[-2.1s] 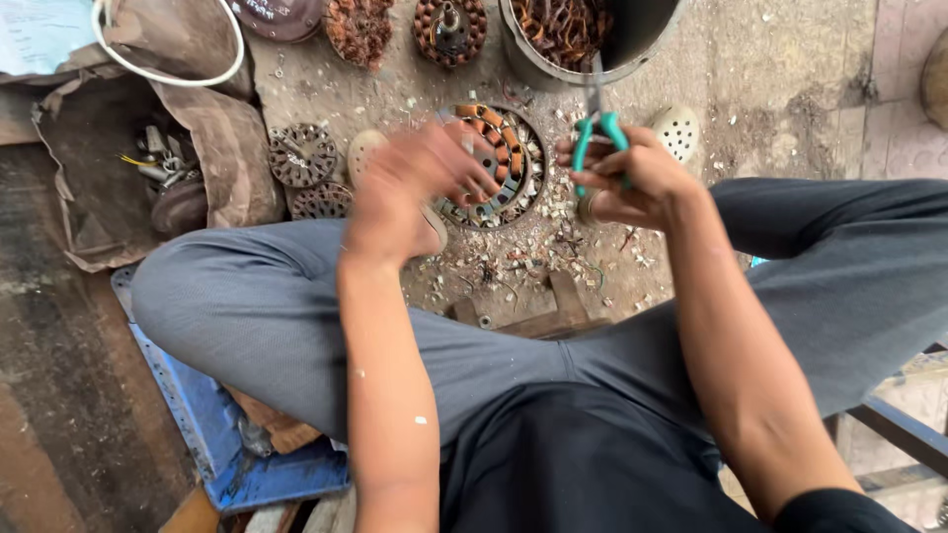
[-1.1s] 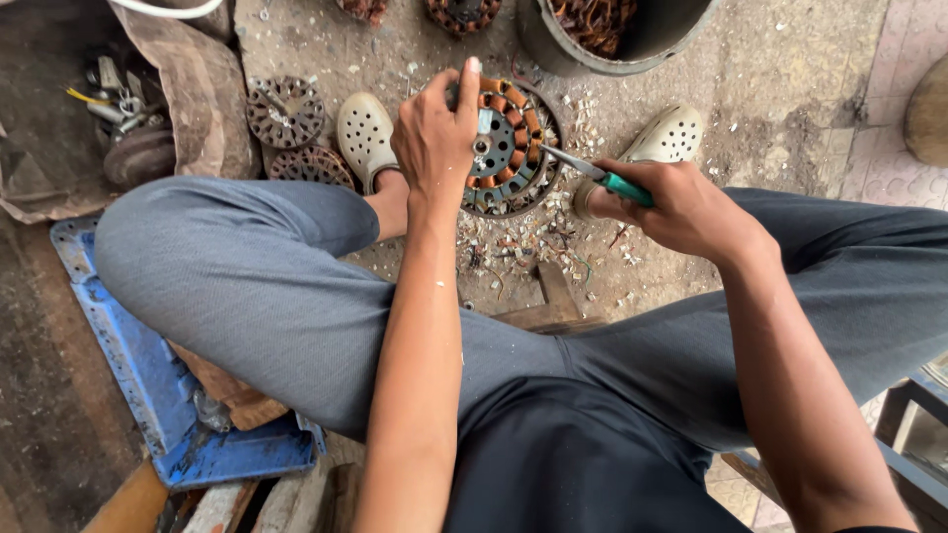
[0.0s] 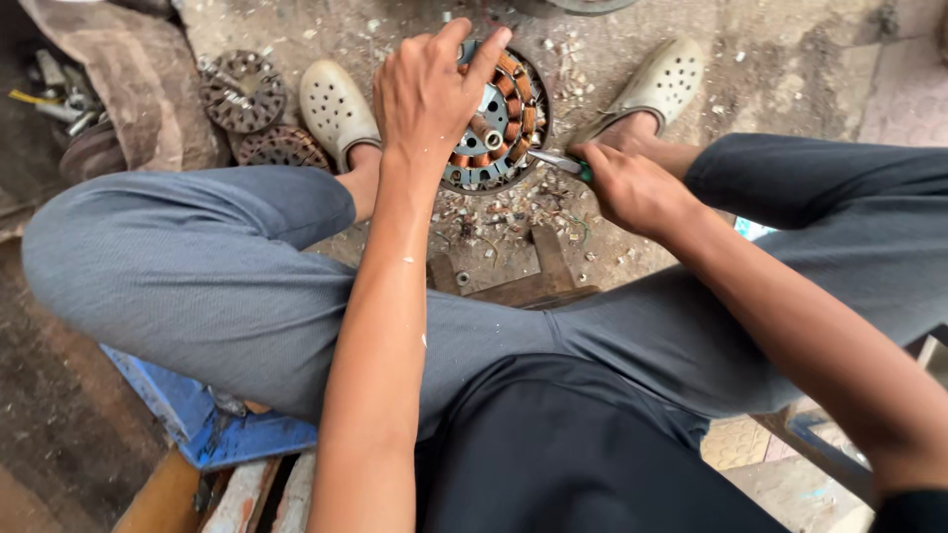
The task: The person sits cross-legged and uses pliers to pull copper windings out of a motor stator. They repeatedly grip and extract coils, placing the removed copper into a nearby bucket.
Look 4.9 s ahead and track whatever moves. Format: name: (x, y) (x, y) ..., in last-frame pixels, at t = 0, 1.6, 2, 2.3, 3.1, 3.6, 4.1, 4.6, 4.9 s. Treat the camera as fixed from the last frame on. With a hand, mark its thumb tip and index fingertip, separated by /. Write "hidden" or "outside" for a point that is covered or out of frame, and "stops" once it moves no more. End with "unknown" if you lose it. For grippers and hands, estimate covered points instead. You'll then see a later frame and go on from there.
green-handled pliers: (573, 167) (619, 121) (622, 140) (603, 147) (609, 99) (645, 123) (620, 111) (651, 167) (620, 148)
motor stator with copper coils: (481, 121) (529, 32) (528, 28) (527, 26) (503, 50) (524, 60) (524, 47) (571, 55) (537, 55)
left hand: (501, 34)/(459, 31) outside unknown
right hand: (601, 179)/(585, 145) (649, 147)/(652, 129) (630, 177)/(608, 181) (615, 186)/(580, 190) (629, 115)/(636, 83) (623, 162)/(640, 183) (652, 128)/(658, 107) (662, 214)/(647, 199) (634, 193)/(604, 185)

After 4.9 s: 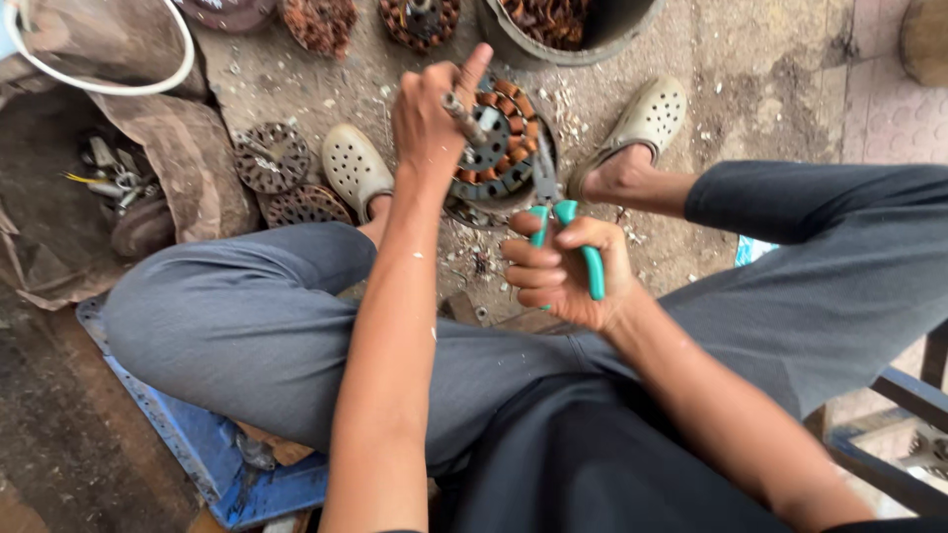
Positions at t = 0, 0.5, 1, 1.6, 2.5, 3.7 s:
green-handled pliers: (551, 207) (627, 198) (492, 264) (454, 152) (584, 128) (575, 231)
motor stator with copper coils: (483, 136) (475, 121) (461, 113) (454, 108) (456, 159) (470, 172)
small copper coil: hidden (622, 122) (456, 189) (416, 70) hidden hidden
left hand: (486, 57)/(462, 105) (462, 28)/(451, 83) outside/(421, 10) (345, 63)/(369, 73) (468, 135)/(463, 171) (460, 101)/(431, 86)
right hand: (565, 243)/(543, 237) (601, 241)/(587, 224) (521, 323)/(486, 313) (451, 226)/(429, 199) (576, 140)/(585, 133) (597, 257)/(573, 214)

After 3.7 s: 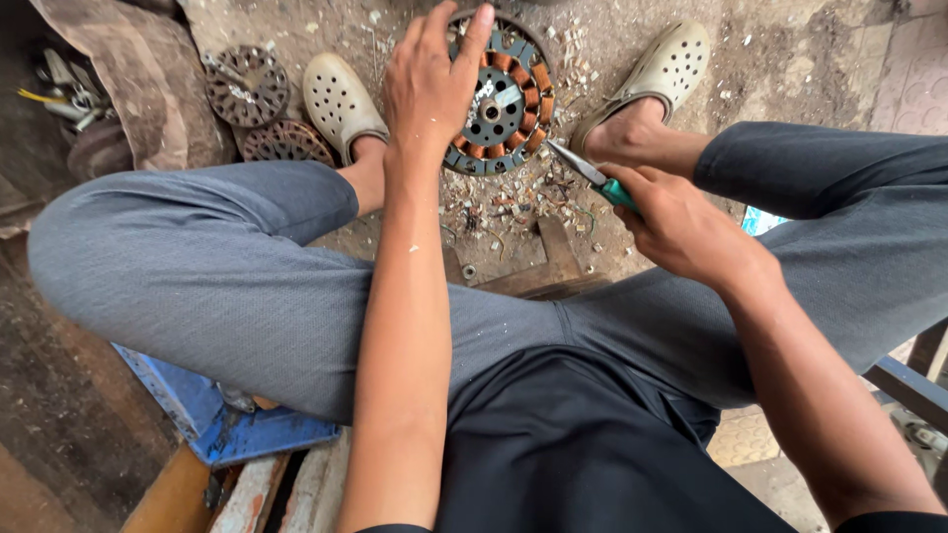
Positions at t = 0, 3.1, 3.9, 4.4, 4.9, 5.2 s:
green-handled pliers: (603, 182) (604, 153) (611, 189) (615, 194) (597, 168) outside
motor stator with copper coils: (490, 107) hidden hidden hidden hidden (507, 70)
small copper coil: (535, 141) hidden (554, 139) (565, 130) (542, 144) hidden
right hand: (625, 213)/(602, 162) (633, 184)/(567, 145) (618, 197)/(582, 125) (631, 202)/(603, 138) (629, 201)/(573, 139) (696, 32)/outside

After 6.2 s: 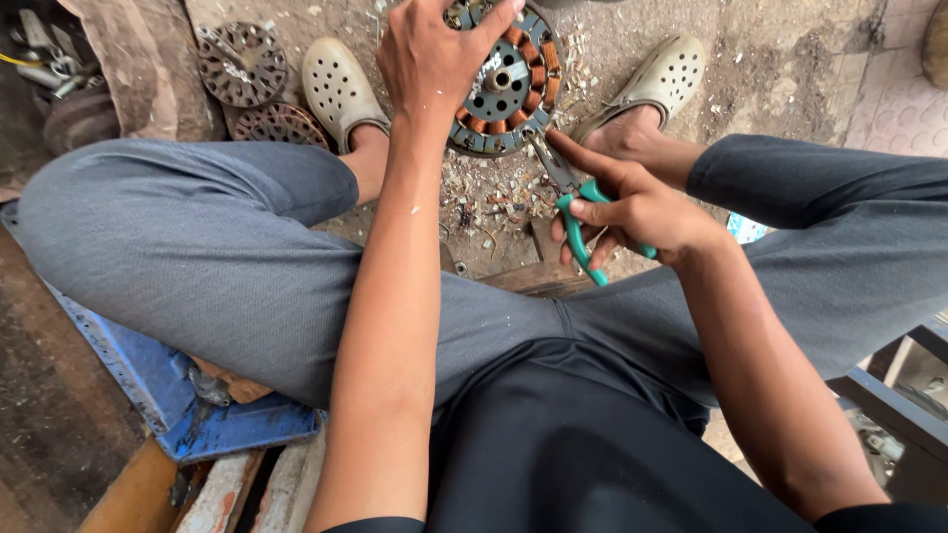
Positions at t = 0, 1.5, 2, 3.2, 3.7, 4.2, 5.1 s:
green-handled pliers: (575, 195) (572, 204) (601, 233) hidden hidden outside (605, 214)
motor stator with copper coils: (496, 83) (501, 83) (505, 84) (508, 155) (516, 146) (510, 129) (493, 107)
left hand: (517, 8)/outside (521, 10)/outside (525, 11)/outside (524, 95)/(467, 61) (540, 87)/(474, 54) (530, 60)/(468, 35) (552, 74)/(495, 43)
right hand: (572, 208)/(552, 135) (569, 212)/(551, 146) (602, 245)/(558, 182) unknown

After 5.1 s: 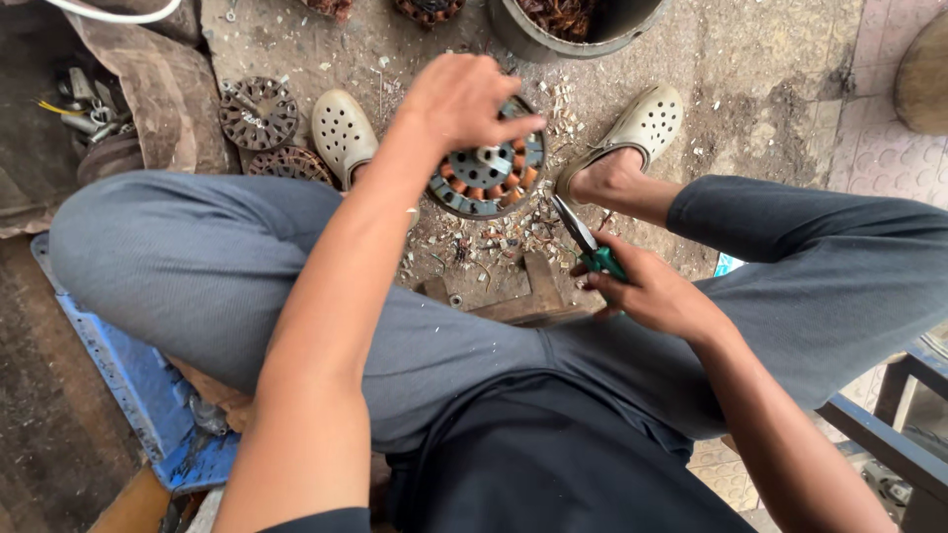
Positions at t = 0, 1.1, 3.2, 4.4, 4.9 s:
green-handled pliers: (591, 252) (561, 247) (594, 211) (577, 239) (583, 241)
motor stator with copper coils: (486, 154) (496, 160) hidden (507, 142) (511, 143)
small copper coil: (511, 197) (523, 201) (541, 177) (540, 183) (542, 185)
left hand: (538, 126)/(487, 98) (537, 100)/(493, 78) unknown
right hand: (591, 282)/(581, 244) (585, 299)/(543, 212) (605, 249)/(550, 180) (579, 246)/(557, 192) (582, 284)/(555, 263)

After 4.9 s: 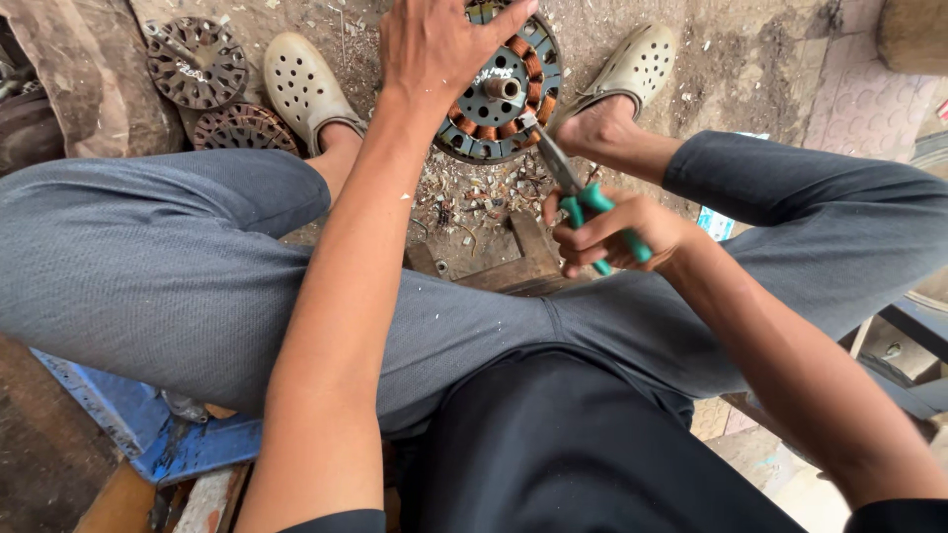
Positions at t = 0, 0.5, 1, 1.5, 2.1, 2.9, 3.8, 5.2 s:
green-handled pliers: (576, 195) (579, 179) (601, 164) (583, 158) (587, 173) (573, 158) (621, 163) (564, 126)
motor stator with copper coils: (493, 89) (493, 88) (491, 85) (487, 90) (494, 87) (489, 89) (482, 82) (462, 64)
left hand: (532, 11)/outside (526, 7)/outside (529, 6)/outside (529, 7)/outside (530, 7)/outside (533, 13)/outside (527, 7)/outside (475, 117)/(480, 108)
right hand: (577, 242)/(547, 220) (585, 197)/(574, 168) (614, 176)/(564, 197) (604, 169)/(589, 161) (583, 201)/(572, 174) (607, 166)/(581, 141) (608, 182)/(610, 183) (544, 138)/(555, 147)

